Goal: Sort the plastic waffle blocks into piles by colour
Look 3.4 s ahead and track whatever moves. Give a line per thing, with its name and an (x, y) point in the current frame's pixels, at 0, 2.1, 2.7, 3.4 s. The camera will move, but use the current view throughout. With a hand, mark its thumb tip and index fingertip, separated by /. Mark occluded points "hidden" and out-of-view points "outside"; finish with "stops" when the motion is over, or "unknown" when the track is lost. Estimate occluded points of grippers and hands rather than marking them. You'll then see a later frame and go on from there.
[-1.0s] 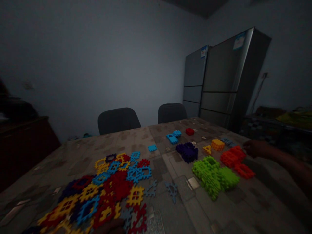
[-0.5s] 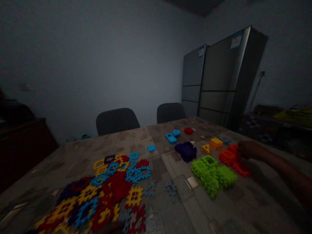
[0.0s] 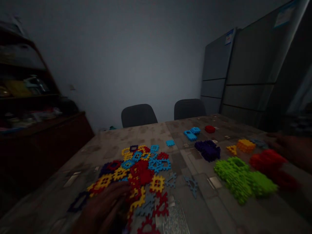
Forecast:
red square frame block: (148, 227) (148, 227) (148, 227) outside
right hand: (265, 138)/(263, 141) (163, 205)/(164, 214) (167, 195)/(165, 204) outside

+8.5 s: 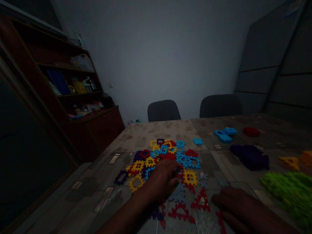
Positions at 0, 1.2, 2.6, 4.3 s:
left hand: (177, 181)/(180, 170) outside/(240, 206) (155, 179)/(165, 169) outside

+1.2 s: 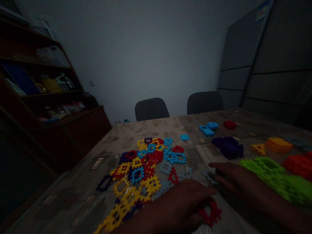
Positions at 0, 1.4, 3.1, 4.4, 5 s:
left hand: (203, 224)/(219, 194) (142, 180)/(153, 168) outside outside outside
right hand: (216, 178)/(206, 168) (228, 228)/(196, 193) (220, 222)/(192, 195) (221, 220)/(193, 199) (219, 220)/(193, 199)

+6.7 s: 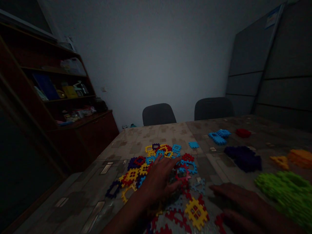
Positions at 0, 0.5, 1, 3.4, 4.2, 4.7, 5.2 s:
red round-hole waffle block: (182, 179) (216, 215) (223, 226) outside outside stops
left hand: (179, 184)/(181, 161) (194, 211)/(201, 175) (172, 181)/(180, 166) (149, 171)/(150, 160) (148, 172)/(152, 162) (149, 168)/(152, 161) (155, 173)/(158, 167)
right hand: (225, 212)/(211, 190) (223, 213)/(218, 214) (233, 228)/(226, 224) outside/(206, 220) outside/(210, 201) unknown

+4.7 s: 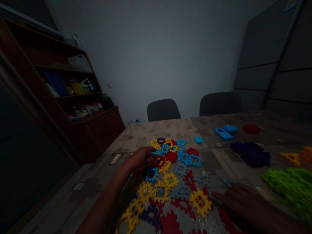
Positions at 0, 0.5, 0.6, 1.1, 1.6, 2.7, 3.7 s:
red open waffle block: (158, 161) (157, 164) (157, 161) (173, 159) (216, 183) (226, 202) (230, 222)
left hand: (154, 160)/(157, 154) (161, 165)/(163, 160) (160, 162)/(164, 154) (179, 164)/(178, 149) (213, 187)/(213, 175) (208, 187)/(205, 171) (176, 160)/(177, 152)

